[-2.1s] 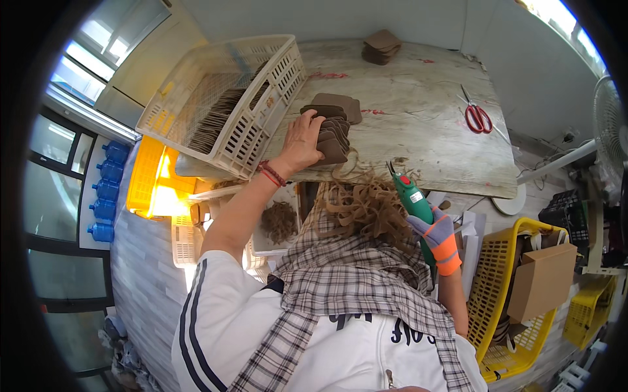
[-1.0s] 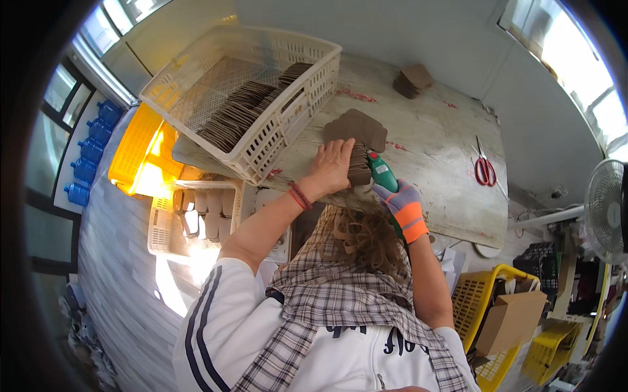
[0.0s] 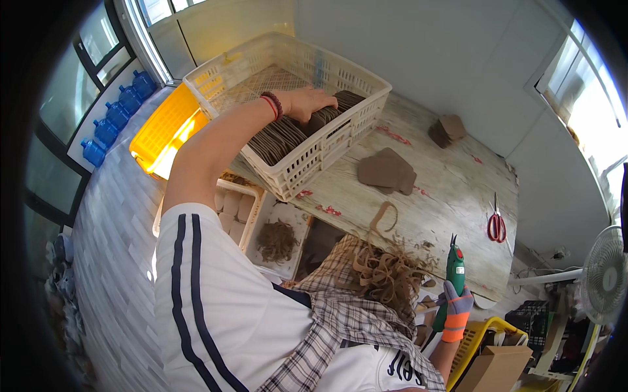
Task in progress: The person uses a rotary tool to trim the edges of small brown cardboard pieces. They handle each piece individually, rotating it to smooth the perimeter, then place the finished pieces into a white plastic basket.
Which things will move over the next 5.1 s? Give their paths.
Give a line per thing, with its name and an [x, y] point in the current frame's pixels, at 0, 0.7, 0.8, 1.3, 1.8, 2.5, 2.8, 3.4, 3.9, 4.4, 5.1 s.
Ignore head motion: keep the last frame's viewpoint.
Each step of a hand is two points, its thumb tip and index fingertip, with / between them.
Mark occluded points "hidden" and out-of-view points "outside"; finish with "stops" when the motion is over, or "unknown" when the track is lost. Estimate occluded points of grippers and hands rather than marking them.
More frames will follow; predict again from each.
green electric cutter: [454, 272] [451, 276] [451, 276] [456, 283] [448, 289] [449, 288] [448, 256] [445, 245] [445, 235] [432, 213] [456, 246]
small stack of brown cardboard pieces: [386, 171] [386, 171] [386, 171] [386, 171] [391, 174] [389, 179] [400, 172] [391, 184] [406, 176] [406, 188] [389, 85]
left hand: [309, 122]/[332, 110] [300, 122]/[332, 111] [303, 115]/[333, 108] [369, 99]/[380, 98] [374, 179]/[393, 157] [386, 181]/[397, 162] [391, 175]/[395, 162] [396, 182]/[405, 166] [405, 176]/[412, 163] [394, 193]/[406, 173] [381, 83]/[393, 72]
right hand: [447, 283]/[451, 283] [444, 285]/[447, 286] [444, 287]/[447, 286] [447, 292]/[449, 293] [439, 297]/[443, 298] [439, 296]/[443, 298] [438, 263]/[442, 264] [436, 251]/[441, 253] [437, 245]/[443, 248] [422, 216]/[427, 223] [448, 254]/[452, 257]

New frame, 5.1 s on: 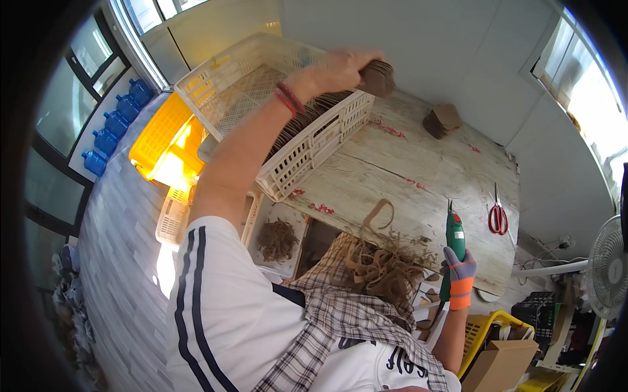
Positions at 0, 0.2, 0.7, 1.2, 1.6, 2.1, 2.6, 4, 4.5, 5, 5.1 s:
green electric cutter: [455, 240] [453, 256] [456, 263] [455, 263] [456, 268] [475, 279] [471, 282] [454, 289] [463, 294] [463, 305] [457, 309]
small stack of brown cardboard pieces: [376, 78] [327, 85] [325, 102] [320, 107] [320, 102] hidden hidden hidden hidden hidden hidden
stack of tan-edged cardboard pieces: [442, 121] [442, 121] [442, 121] [442, 121] [442, 121] [442, 121] [444, 172] [443, 226] stops
brown cardboard piece: hidden hidden hidden hidden hidden hidden hidden [456, 217] [460, 248] [448, 262] [442, 262]
left hand: [365, 77]/[377, 65] [315, 79]/[327, 73] [315, 100]/[332, 101] [310, 105]/[331, 107] [307, 99]/[329, 97] [444, 99]/[432, 92] [437, 179]/[446, 165] [444, 221]/[442, 202] [451, 252]/[455, 234] [429, 260]/[441, 245] [422, 259]/[437, 243]
right hand: [446, 249]/[451, 252] [445, 266]/[449, 268] [448, 272]/[452, 273] [447, 274]/[451, 275] [447, 278]/[451, 278] [464, 290]/[468, 289] [459, 290]/[465, 291] [442, 301]/[446, 297] [450, 307]/[454, 302] [450, 321]/[455, 314] [444, 326]/[451, 317]

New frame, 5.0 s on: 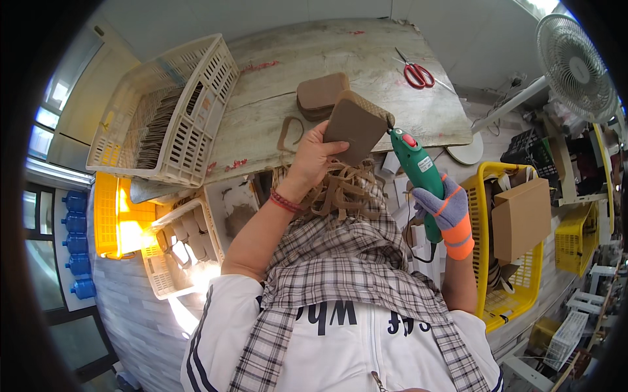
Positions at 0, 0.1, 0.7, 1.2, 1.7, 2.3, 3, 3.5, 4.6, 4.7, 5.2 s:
green electric cutter: [419, 168] [416, 176] [393, 180] [385, 189] [375, 192] [382, 177] [388, 185] [392, 184] [387, 181] [386, 174] [392, 167]
brown cardboard piece: [356, 128] [351, 133] [341, 166] [317, 167] [324, 180] [252, 136] stops
brown cardboard piece: hidden hidden hidden hidden hidden [323, 92] [327, 92] [331, 99] [331, 116] [321, 110] [335, 109]
left hand: [347, 143]/[351, 122] [340, 147]/[345, 123] [330, 175]/[340, 158] [311, 160]/[310, 147] [324, 172]/[324, 159] [245, 132]/[238, 120] [319, 97]/[313, 80] [326, 103]/[322, 85] [323, 125]/[320, 116] [320, 118]/[318, 109] [340, 120]/[334, 108]
right hand: [413, 191]/[419, 182] [412, 201]/[418, 189] [389, 204]/[397, 188] [386, 212]/[392, 202] [376, 217]/[386, 201] [380, 195]/[387, 186] [385, 201]/[391, 194] [386, 199]/[393, 190] [381, 198]/[391, 193] [381, 192]/[390, 187] [386, 186]/[391, 179]

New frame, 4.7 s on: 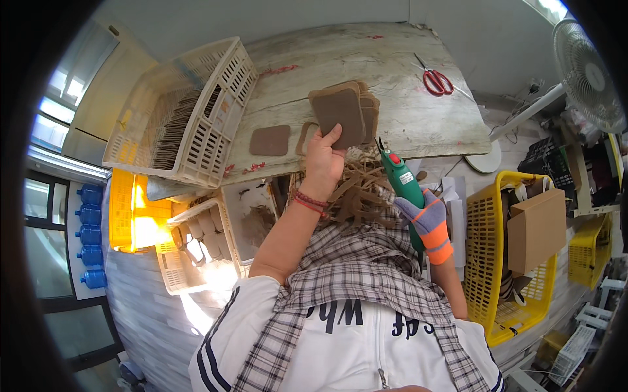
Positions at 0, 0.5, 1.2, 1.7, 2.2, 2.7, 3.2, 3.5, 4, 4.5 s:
green electric cutter: [403, 182] [409, 175] [426, 176] [415, 198] [406, 203] [393, 210] [369, 204] [390, 204] [396, 206] [400, 187]
brown cardboard piece: [339, 117] [352, 116] [372, 146] [363, 169] [345, 184] [336, 188] [332, 208] [266, 141] stops
brown cardboard piece: hidden hidden [348, 125] [348, 125] [348, 125] [348, 125] [348, 125] [348, 125] [350, 128] [335, 121]
left hand: [338, 124]/[335, 115] [357, 127]/[352, 115] [368, 160]/[369, 141] [352, 180]/[361, 163] [336, 181]/[339, 168] [333, 180]/[333, 171] [326, 196]/[333, 172] [258, 137]/[253, 124] [335, 132]/[337, 117] [338, 133]/[334, 121]
right hand: [397, 201]/[406, 195] [402, 195]/[408, 188] [422, 197]/[426, 191] [410, 222]/[421, 206] [405, 225]/[414, 216] [395, 233]/[402, 221] [373, 226]/[381, 214] [388, 223]/[394, 213] [393, 226]/[401, 218] [393, 205]/[401, 199]

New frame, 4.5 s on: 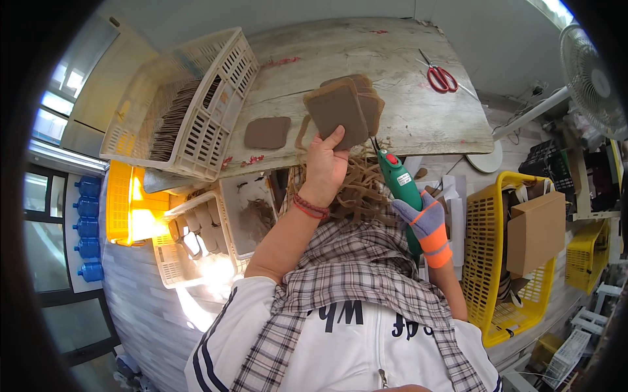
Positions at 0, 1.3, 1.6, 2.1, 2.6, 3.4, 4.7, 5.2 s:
green electric cutter: [401, 184] [413, 199] [401, 198] [399, 202] [394, 206] [391, 196] [406, 180] [416, 177]
brown cardboard piece: [337, 115] [352, 161] [351, 178] [335, 183] [332, 181] [262, 134] stops
brown cardboard piece: hidden [353, 113] [353, 113] [353, 113] [353, 113] [353, 113] [350, 113] [370, 127]
left hand: [340, 127]/[336, 114] [341, 172]/[347, 151] [342, 187]/[350, 169] [324, 180]/[327, 168] [329, 172]/[330, 165] [255, 128]/[253, 120] [352, 125]/[345, 114] [373, 143]/[368, 130]
right hand: [394, 203]/[402, 196] [410, 222]/[420, 209] [397, 220]/[408, 207] [400, 224]/[405, 213] [393, 229]/[399, 216] [390, 216]/[395, 206] [398, 199]/[406, 193] [408, 193]/[413, 188]

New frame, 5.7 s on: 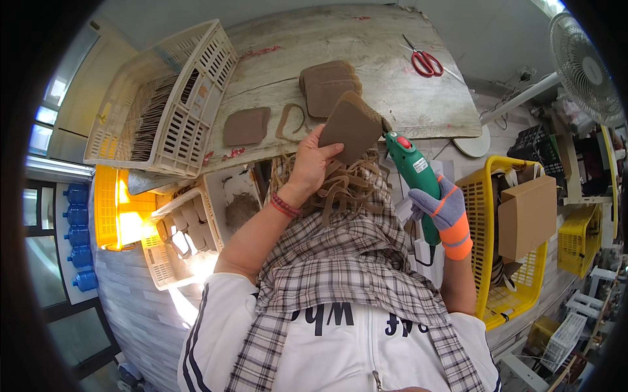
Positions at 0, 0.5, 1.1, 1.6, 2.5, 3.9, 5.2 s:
green electric cutter: [415, 170] [400, 178] [390, 184] [376, 186] [387, 189] [404, 159] [388, 179]
brown cardboard piece: [351, 129] [344, 152] [318, 154] [324, 176] [246, 123] stops
brown cardboard piece: hidden [332, 101] [332, 101] [332, 101] [332, 101] [352, 110] [327, 167]
left hand: [342, 144]/[343, 126] [332, 163]/[339, 144] [309, 146]/[309, 138] [324, 167]/[325, 160] [323, 109]/[324, 87] [352, 126]/[346, 112] [316, 167]/[323, 152]
right hand: [409, 192]/[416, 184] [396, 203]/[405, 190] [391, 207]/[399, 198] [377, 211]/[384, 197] [383, 209]/[391, 200] [395, 179]/[401, 173] [387, 202]/[395, 194]

